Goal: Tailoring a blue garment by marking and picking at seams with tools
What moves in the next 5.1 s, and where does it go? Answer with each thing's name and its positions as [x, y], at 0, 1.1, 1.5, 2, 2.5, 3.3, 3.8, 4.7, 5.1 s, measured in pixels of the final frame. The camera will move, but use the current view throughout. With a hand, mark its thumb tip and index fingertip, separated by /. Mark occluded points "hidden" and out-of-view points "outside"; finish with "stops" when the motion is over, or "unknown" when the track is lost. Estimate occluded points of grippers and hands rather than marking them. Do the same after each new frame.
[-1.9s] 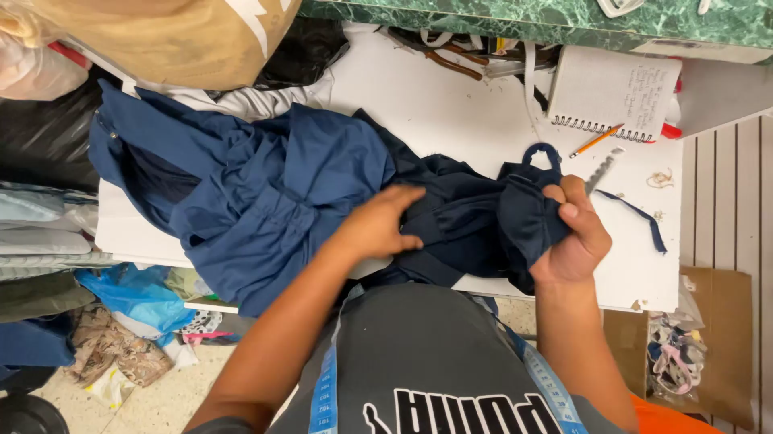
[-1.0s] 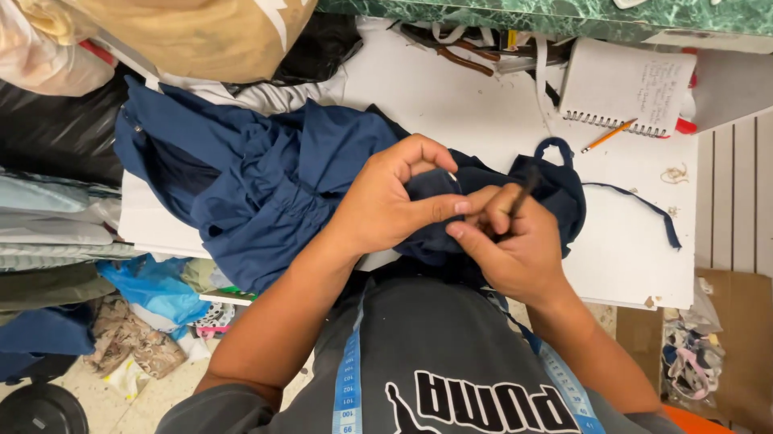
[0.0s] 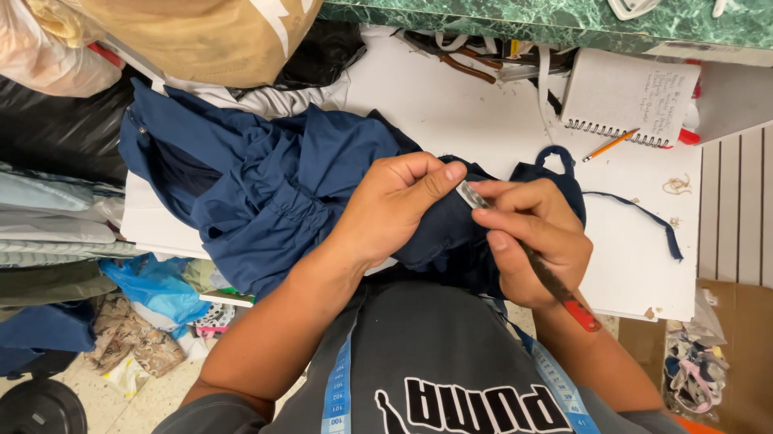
dark navy garment with straps: [471, 217] [486, 202] [492, 201] [503, 200] [506, 207] [499, 210] [494, 214] [483, 210] [480, 212]
thin metal blade with red end: [529, 257] [541, 259] [550, 259] [548, 275] [569, 269] [554, 278] [543, 285] [514, 215] [516, 217]
left hand: [452, 165]/[454, 188] [473, 180]/[482, 194] [484, 184]/[489, 198] [494, 193]/[495, 203] [495, 192]/[498, 203] [494, 193]/[489, 205] [494, 188]/[489, 201] [466, 207]/[439, 188] [448, 182]/[455, 172]
right hand: [487, 230]/[477, 214] [501, 233]/[503, 227] [511, 233]/[509, 227] [508, 248]/[510, 239] [528, 244]/[525, 238] [505, 254]/[503, 249] [488, 254]/[489, 251] [457, 199]/[483, 202] [474, 198]/[496, 204]

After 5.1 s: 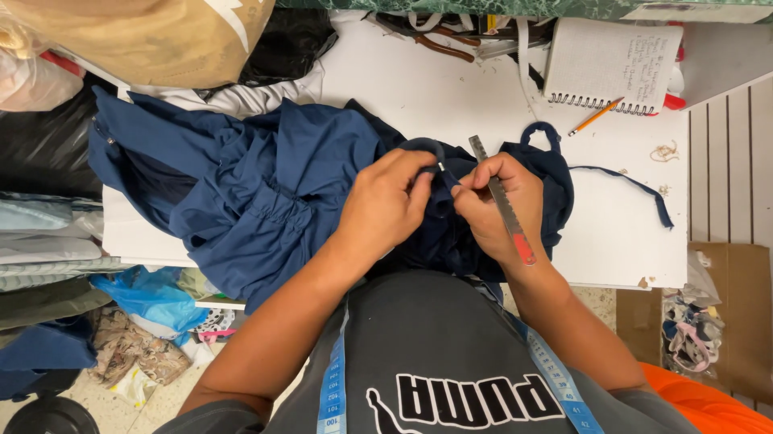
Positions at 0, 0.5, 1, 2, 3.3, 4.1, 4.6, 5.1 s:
dark navy garment with straps: [465, 199] [463, 203] [469, 190] [482, 191] [481, 192] [475, 196] [480, 198] [449, 201]
thin metal blade with red end: [501, 200] [531, 230] [513, 289] [551, 287] [514, 284] [530, 272] [545, 254] [484, 219]
left hand: [429, 171]/[435, 159] [427, 184]/[414, 193] [449, 214]/[439, 224] [490, 226]/[490, 227] [463, 190]/[455, 203] [477, 218]/[478, 223] [480, 238]/[466, 199] [348, 184]/[348, 177]
right hand: [458, 185]/[480, 188] [497, 198]/[484, 186] [483, 239]/[488, 221] [528, 260]/[551, 263] [486, 246]/[466, 226] [507, 240]/[524, 243] [547, 232]/[534, 202] [434, 220]/[459, 197]

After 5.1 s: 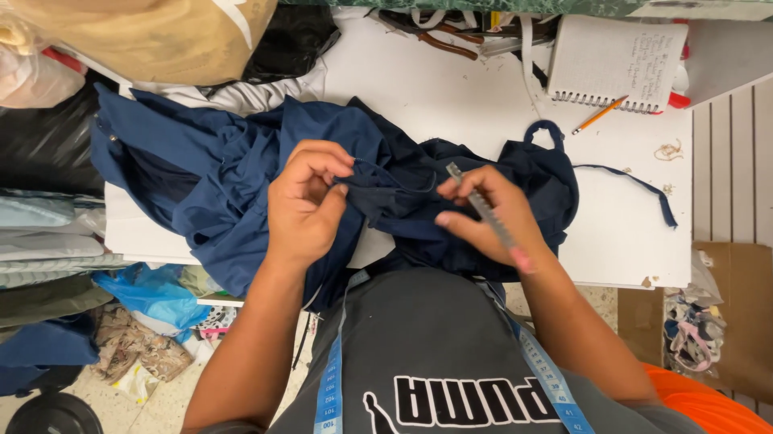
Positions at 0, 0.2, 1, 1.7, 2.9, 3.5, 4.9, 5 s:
dark navy garment with straps: [453, 199] [454, 201] [486, 198] [502, 203] [501, 216] [511, 197] [524, 215] [525, 214]
thin metal blade with red end: [488, 217] [460, 229] [549, 282] [509, 295] [524, 250] [540, 356] [580, 359] [580, 358]
left hand: [352, 181]/[351, 174] [342, 204]/[336, 182] [485, 211]/[500, 195] [465, 242]/[457, 236] [457, 232]/[437, 237] [495, 240]/[503, 254] [507, 319]/[500, 332] [509, 320]/[497, 330]
right hand: [438, 218]/[463, 195] [431, 217]/[440, 208] [500, 237]/[541, 247] [480, 250]/[495, 257] [472, 212]/[501, 209] [526, 305]/[531, 284] [552, 336]/[580, 350] [551, 336]/[576, 352]

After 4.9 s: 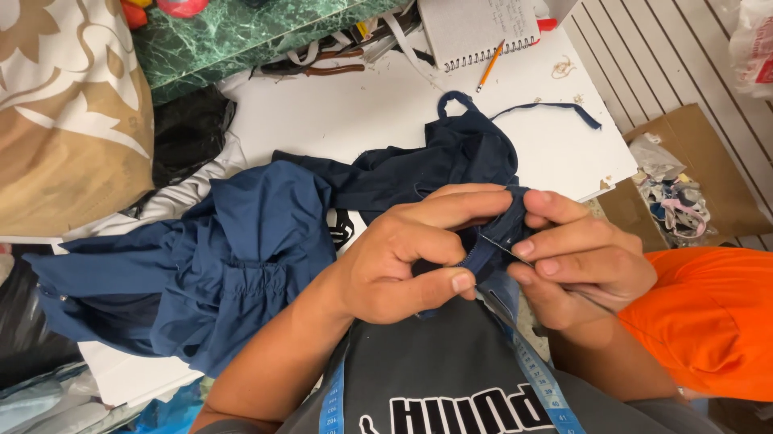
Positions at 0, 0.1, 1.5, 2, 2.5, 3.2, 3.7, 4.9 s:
thin metal blade with red end: [550, 277] [549, 276] [502, 236] [493, 236] [523, 226] [521, 289] [522, 293] [546, 291]
left hand: [465, 276]/[471, 290] [467, 275]/[469, 290] [429, 230]/[421, 222] [437, 233]/[435, 239] [442, 235]/[418, 251] [456, 222]/[453, 240] [467, 242]/[459, 259] [447, 268]/[430, 279]
right hand: [519, 270]/[545, 270] [519, 270]/[543, 273] [446, 229]/[470, 227] [453, 221]/[472, 220] [467, 213]/[498, 209] [502, 271]/[483, 258] [496, 276]/[510, 269] [519, 274]/[525, 275]

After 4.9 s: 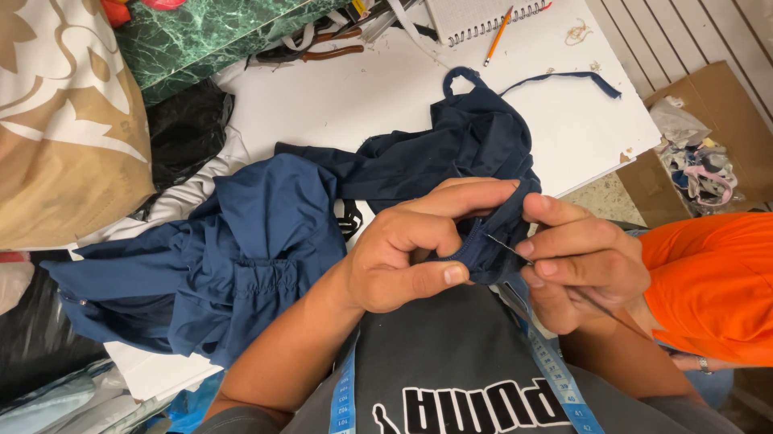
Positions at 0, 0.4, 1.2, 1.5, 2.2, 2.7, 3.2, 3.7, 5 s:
thin metal blade with red end: [568, 287] [550, 212] [539, 213] [539, 220] [520, 208] [560, 284] [549, 285] [567, 293] [469, 232]
left hand: [460, 270]/[442, 280] [473, 217]/[455, 222] [467, 207]/[460, 216] [457, 209]/[428, 226] [487, 233]/[467, 242] [486, 220]/[473, 240] [484, 244]/[470, 260] [481, 276]/[450, 273] [438, 253]/[423, 258]
right hand: [537, 269]/[545, 270] [491, 202]/[523, 190] [482, 200]/[512, 204] [477, 226]/[511, 213] [457, 203]/[486, 192] [518, 250]/[512, 236] [506, 254]/[526, 261] [533, 276]/[555, 276] [421, 238]/[447, 237]

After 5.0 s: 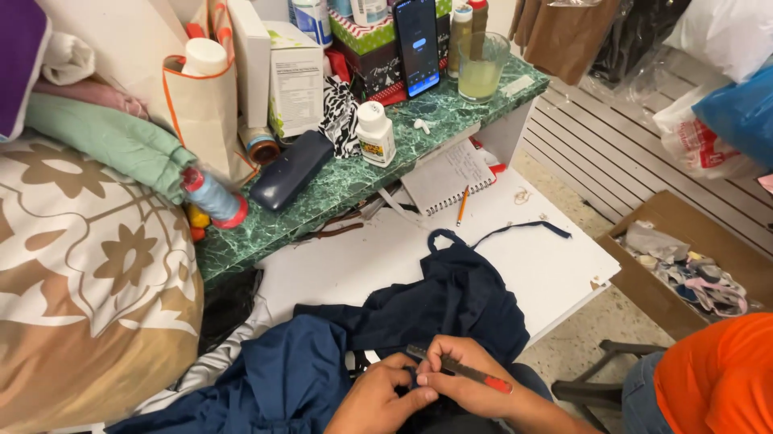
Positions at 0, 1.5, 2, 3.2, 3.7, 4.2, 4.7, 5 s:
dark navy garment with straps: [441, 316] [435, 322] [432, 322] [445, 309] [437, 322] [439, 324] [442, 306] [424, 332]
thin metal blade with red end: [459, 368] [433, 107] [434, 109] [442, 340] [434, 118] [423, 120] [417, 334] [458, 268]
left hand: [436, 391]/[425, 398] [405, 365]/[401, 379] [404, 367]/[397, 382] [415, 349]/[413, 352] [395, 368]/[384, 379] [389, 371]/[376, 386] [386, 369]/[388, 369] [397, 362]/[391, 373]
right hand: [419, 377]/[440, 374] [427, 124]/[433, 97] [427, 125]/[433, 100] [409, 347]/[422, 335] [428, 129]/[431, 107] [433, 130]/[421, 106] [386, 344]/[397, 330] [425, 270]/[434, 262]

